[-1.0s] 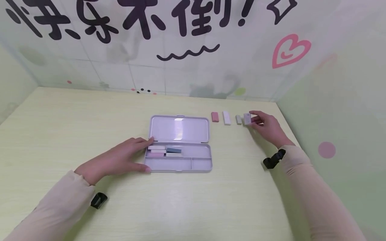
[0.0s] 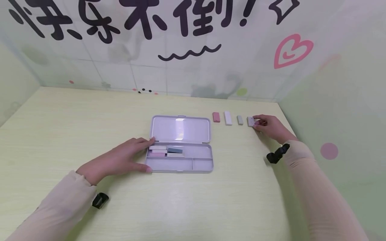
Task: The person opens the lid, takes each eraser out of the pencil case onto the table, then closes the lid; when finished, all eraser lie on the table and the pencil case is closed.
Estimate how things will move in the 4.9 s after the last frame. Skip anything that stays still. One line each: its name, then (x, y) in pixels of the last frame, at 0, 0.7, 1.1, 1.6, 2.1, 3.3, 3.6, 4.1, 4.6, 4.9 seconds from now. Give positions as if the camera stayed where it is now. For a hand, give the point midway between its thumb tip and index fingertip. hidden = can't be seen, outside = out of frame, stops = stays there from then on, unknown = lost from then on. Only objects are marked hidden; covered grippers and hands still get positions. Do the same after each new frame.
dark blue eraser: (175, 151) (175, 151) (175, 151) (175, 151) (175, 151) (178, 147) (179, 147) (181, 147) stops
right hand: (255, 123) (255, 123) (257, 122) (233, 114) (183, 142) (178, 150) (178, 150) (180, 150) stops

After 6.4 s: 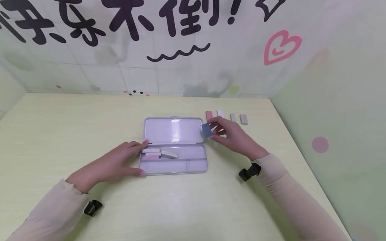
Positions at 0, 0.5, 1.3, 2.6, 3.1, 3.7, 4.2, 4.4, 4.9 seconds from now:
dark blue eraser: (207, 131) (238, 120) (255, 120) stops
right hand: (210, 131) (243, 120) (260, 120) (264, 120) (223, 121) (171, 153) (166, 155) (168, 155) (171, 155)

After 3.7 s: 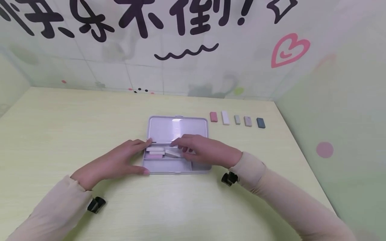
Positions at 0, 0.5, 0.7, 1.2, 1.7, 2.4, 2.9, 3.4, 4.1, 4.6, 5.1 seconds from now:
white eraser: (173, 154) (173, 154) (173, 154) (175, 153) (175, 153) (183, 149) (202, 139) (217, 135) stops
right hand: (176, 153) (171, 154) (172, 155) (176, 154) (175, 153) (185, 151) (205, 140) (221, 136) stops

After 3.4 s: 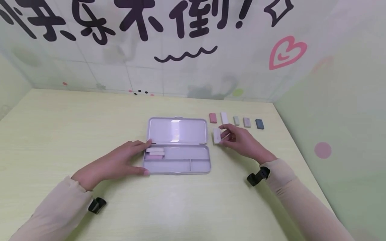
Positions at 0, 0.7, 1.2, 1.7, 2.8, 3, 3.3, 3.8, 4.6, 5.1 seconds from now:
white eraser with small dark mark: (157, 153) (157, 153) (157, 153) (157, 153) (157, 153) (157, 153) hidden hidden (162, 150) (179, 144)
right hand: (220, 136) (220, 138) (220, 138) (220, 138) (184, 146) (169, 151) (158, 155) (156, 156) (161, 150) (181, 144)

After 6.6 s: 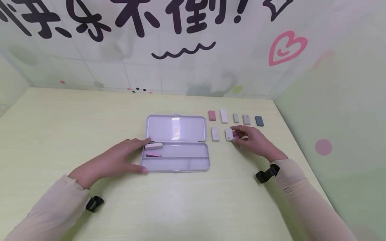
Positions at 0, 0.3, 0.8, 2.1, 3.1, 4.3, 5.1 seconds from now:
light pink eraser: (154, 155) (154, 155) (154, 155) (154, 155) hidden (156, 152) (182, 143)
right hand: (234, 135) (233, 136) (232, 136) (177, 149) (149, 154) (152, 154) (182, 145)

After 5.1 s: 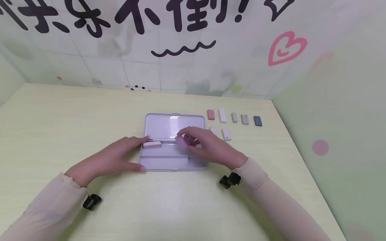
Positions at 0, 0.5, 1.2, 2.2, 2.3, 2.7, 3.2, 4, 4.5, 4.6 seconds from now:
light pink eraser: (182, 142) (207, 136) (237, 132) (239, 136) stops
right hand: (181, 144) (209, 137) (239, 133) (242, 137) (242, 137) (243, 136) (235, 128) (164, 143) (154, 145) (153, 146)

